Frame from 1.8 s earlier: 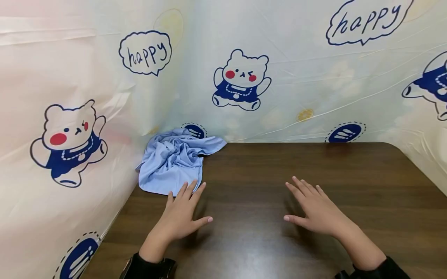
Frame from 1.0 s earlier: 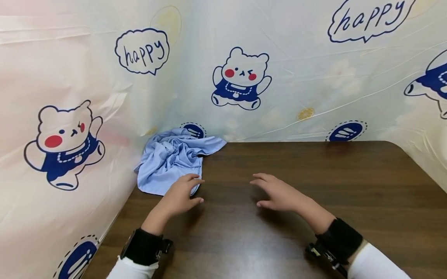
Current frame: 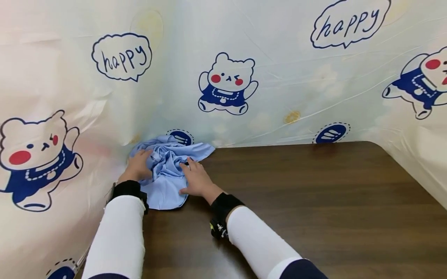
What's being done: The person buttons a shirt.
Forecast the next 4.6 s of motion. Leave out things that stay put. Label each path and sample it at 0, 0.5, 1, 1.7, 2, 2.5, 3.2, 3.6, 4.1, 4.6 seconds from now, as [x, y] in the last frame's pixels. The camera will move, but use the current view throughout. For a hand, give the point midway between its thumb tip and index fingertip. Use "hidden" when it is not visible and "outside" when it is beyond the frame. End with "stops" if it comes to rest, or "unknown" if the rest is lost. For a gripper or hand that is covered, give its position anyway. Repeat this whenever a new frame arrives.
light blue short-sleeved shirt: [166, 167] [164, 168] [169, 171] [184, 180] [193, 184] [213, 187] [251, 192] [267, 193] [274, 190] [273, 189]
left hand: [145, 164] [147, 173] [153, 179] [174, 192] [183, 195] [205, 200] [242, 206] [257, 204] [261, 195] [258, 189]
right hand: [171, 178] [168, 187] [176, 190] [198, 200] [208, 203] [229, 212] [267, 222] [281, 223] [280, 221] [279, 215]

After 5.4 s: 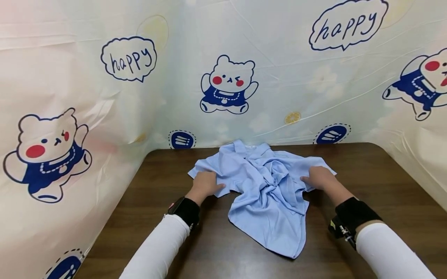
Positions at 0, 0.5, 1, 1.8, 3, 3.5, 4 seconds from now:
light blue short-sleeved shirt: [265, 188] [262, 190] [262, 191] [262, 191] [253, 197] [252, 202] [253, 204]
left hand: [212, 183] [195, 174] [184, 172] [224, 191] [217, 216] [206, 226] [193, 231]
right hand: [301, 182] [309, 179] [314, 165] [300, 176] [276, 249] [278, 223] [294, 221]

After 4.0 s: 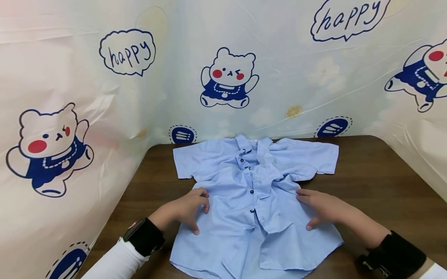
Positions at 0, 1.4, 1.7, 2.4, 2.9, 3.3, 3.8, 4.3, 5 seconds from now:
light blue short-sleeved shirt: [254, 198] [255, 200] [256, 204] [255, 202] [256, 196] [255, 187] [255, 174] [257, 184] [256, 190]
left hand: [195, 224] [207, 194] [205, 205] [209, 197] [204, 184] [195, 168] [191, 173] [191, 221] [195, 234]
right hand: [295, 214] [287, 195] [293, 204] [286, 193] [291, 180] [296, 161] [304, 162] [308, 220] [307, 228]

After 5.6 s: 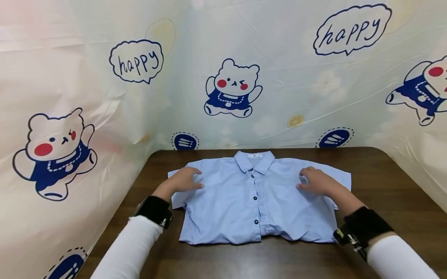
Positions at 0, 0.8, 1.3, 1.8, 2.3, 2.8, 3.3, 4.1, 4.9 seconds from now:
light blue short-sleeved shirt: [257, 198] [258, 196] [258, 197] [258, 203] [259, 206] stops
right hand: [292, 182] [290, 176] [291, 176] [286, 184] [281, 211] [287, 218] [277, 195] [252, 180] [251, 179]

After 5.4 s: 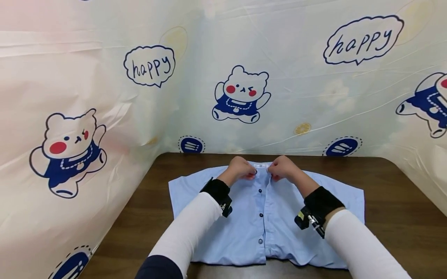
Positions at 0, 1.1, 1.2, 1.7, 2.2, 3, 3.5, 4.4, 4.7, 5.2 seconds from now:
light blue short-sleeved shirt: [263, 214] [263, 214] [263, 214] [263, 214] [263, 215] [263, 215] [263, 215] [263, 215] [261, 207] [260, 203]
left hand: [250, 173] [255, 175] [255, 175] [255, 176] [254, 178] [252, 180] [254, 175] [226, 188] [225, 184] [225, 182]
right hand: [262, 173] [257, 174] [257, 176] [257, 179] [255, 181] [257, 180] [257, 178] [277, 187] [276, 184] [275, 181]

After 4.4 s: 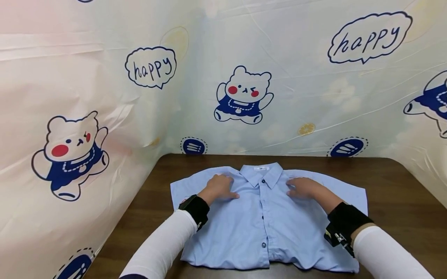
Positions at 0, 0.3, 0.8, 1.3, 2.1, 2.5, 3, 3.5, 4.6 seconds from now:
light blue short-sleeved shirt: [265, 217] [264, 209] stops
left hand: [229, 190] [227, 185] [227, 184] [248, 188] [250, 187] [251, 186] [252, 188] [254, 186] [253, 185]
right hand: [281, 189] [279, 186] [279, 183] [257, 190] [262, 189] [260, 187] [260, 185] [258, 186] [257, 188]

